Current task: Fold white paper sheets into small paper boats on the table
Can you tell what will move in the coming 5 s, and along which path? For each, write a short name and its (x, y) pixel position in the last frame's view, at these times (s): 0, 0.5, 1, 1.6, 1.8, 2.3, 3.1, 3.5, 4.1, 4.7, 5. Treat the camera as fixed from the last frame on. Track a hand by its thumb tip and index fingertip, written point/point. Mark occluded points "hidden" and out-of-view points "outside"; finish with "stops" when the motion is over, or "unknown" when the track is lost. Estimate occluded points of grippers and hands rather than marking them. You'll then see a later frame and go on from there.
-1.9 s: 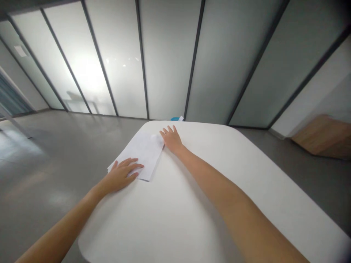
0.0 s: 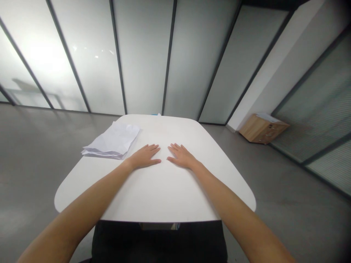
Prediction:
white paper sheet: (113, 140) (113, 140) (115, 137) (129, 139) (149, 144) (162, 153) (165, 155) (166, 154) (166, 150) (164, 154) (161, 155)
left hand: (160, 162)/(161, 149) (154, 154)/(155, 148) (132, 147)/(128, 144) (145, 147)/(143, 147) (166, 160)/(161, 157) (169, 165)/(171, 162) (153, 161)/(155, 147) (153, 152)/(152, 151) (152, 143)/(152, 138) (154, 155)/(156, 142) (154, 156)/(156, 138)

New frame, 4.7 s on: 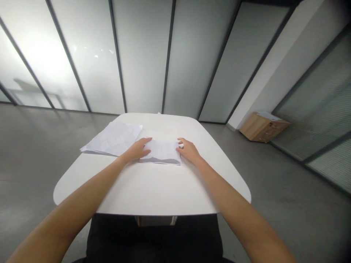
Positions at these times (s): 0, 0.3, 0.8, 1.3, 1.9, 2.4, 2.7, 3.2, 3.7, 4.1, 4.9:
left hand: (150, 151)/(152, 138) (150, 152)/(151, 134) (148, 151)/(153, 146) (156, 155)/(158, 152) (157, 155)/(159, 152) (157, 156)/(163, 149) (157, 155)/(164, 149) (157, 155)/(164, 150) (157, 155)/(162, 143) (157, 155)/(163, 149) (157, 155)/(162, 150)
right hand: (178, 149)/(177, 140) (169, 154)/(165, 147) (168, 158)/(162, 150) (167, 158)/(162, 150) (166, 157)/(160, 150) (174, 148)/(176, 146) (173, 149)/(176, 140) (175, 147)/(180, 134) (175, 154)/(166, 149) (172, 152)/(165, 149) (172, 156)/(168, 156)

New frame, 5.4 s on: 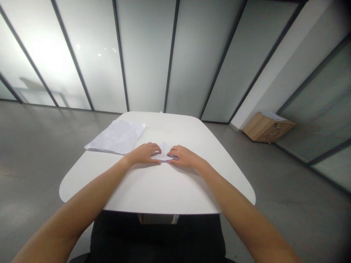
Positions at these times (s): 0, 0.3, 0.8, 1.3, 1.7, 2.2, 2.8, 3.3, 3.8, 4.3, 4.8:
left hand: (161, 163)/(161, 154) (157, 159)/(154, 156) (157, 154)/(156, 152) (158, 150)/(159, 147) (154, 151)/(157, 148) (155, 153)/(159, 141) (152, 150)/(157, 151) (155, 158)/(161, 152) unknown
right hand: (169, 162)/(167, 157) (175, 157)/(171, 157) (175, 153)/(172, 151) (172, 152)/(169, 145) (175, 153)/(171, 145) (175, 155)/(171, 144) (178, 151)/(173, 148) (171, 158)/(165, 152) (179, 156)/(173, 151) stops

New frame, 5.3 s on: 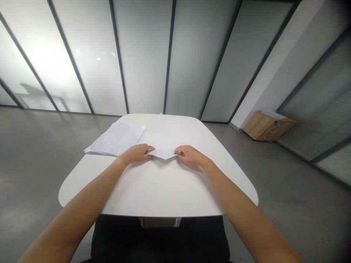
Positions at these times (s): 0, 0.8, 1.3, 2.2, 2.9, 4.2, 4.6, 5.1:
white paper sheet: (164, 153) (164, 148) (164, 148) (168, 147) (171, 145) (163, 151) (164, 151) (164, 155)
left hand: (152, 157)/(155, 151) (150, 149)/(154, 143) (160, 153)/(163, 151) (160, 150)/(163, 146) (163, 152)/(167, 146) (153, 145)/(157, 143) (153, 146)/(156, 145) (159, 152)/(158, 150)
right hand: (178, 156)/(174, 155) (179, 151)/(175, 146) (172, 151)/(168, 151) (176, 146)/(176, 142) (175, 145)/(181, 134) (175, 147)/(169, 144) (177, 149)/(169, 144) (176, 154)/(167, 153)

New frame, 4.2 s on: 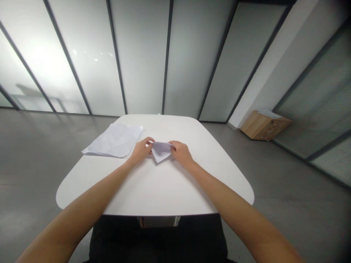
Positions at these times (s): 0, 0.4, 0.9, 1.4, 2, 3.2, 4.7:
left hand: (151, 146)/(155, 143) (151, 146)/(154, 145) (157, 152)/(156, 150) (156, 154)/(158, 154) (160, 160)/(161, 153) (159, 158)/(160, 152) (159, 150)/(161, 149)
right hand: (172, 147)/(167, 144) (175, 149)/(167, 144) (174, 154)/(164, 153) (167, 156)/(161, 153) (170, 156)/(165, 154) (166, 156)/(163, 148) (168, 150)/(167, 148)

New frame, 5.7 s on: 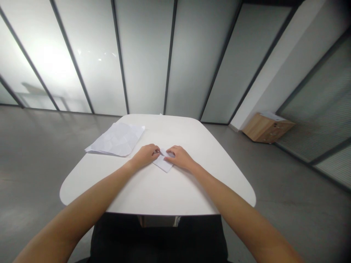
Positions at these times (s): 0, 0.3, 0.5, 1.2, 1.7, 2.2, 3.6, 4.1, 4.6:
white paper sheet: (163, 161) (164, 161) (164, 161) (165, 160) (164, 161) (165, 161) (163, 153) stops
left hand: (159, 154)/(160, 152) (158, 154)/(160, 153) (158, 154)/(161, 153) (158, 155)/(165, 152) (158, 154)/(160, 153) (158, 155)/(162, 154) (152, 152)/(157, 148) (150, 152)/(153, 152) (149, 154)/(153, 156)
right hand: (165, 158)/(166, 153) (166, 157)/(166, 153) (168, 153)/(167, 153) (170, 151)/(168, 153) (169, 154)/(166, 155) (172, 153)/(168, 154) (174, 153)/(169, 148) (176, 154)/(173, 153) (178, 154)/(173, 155)

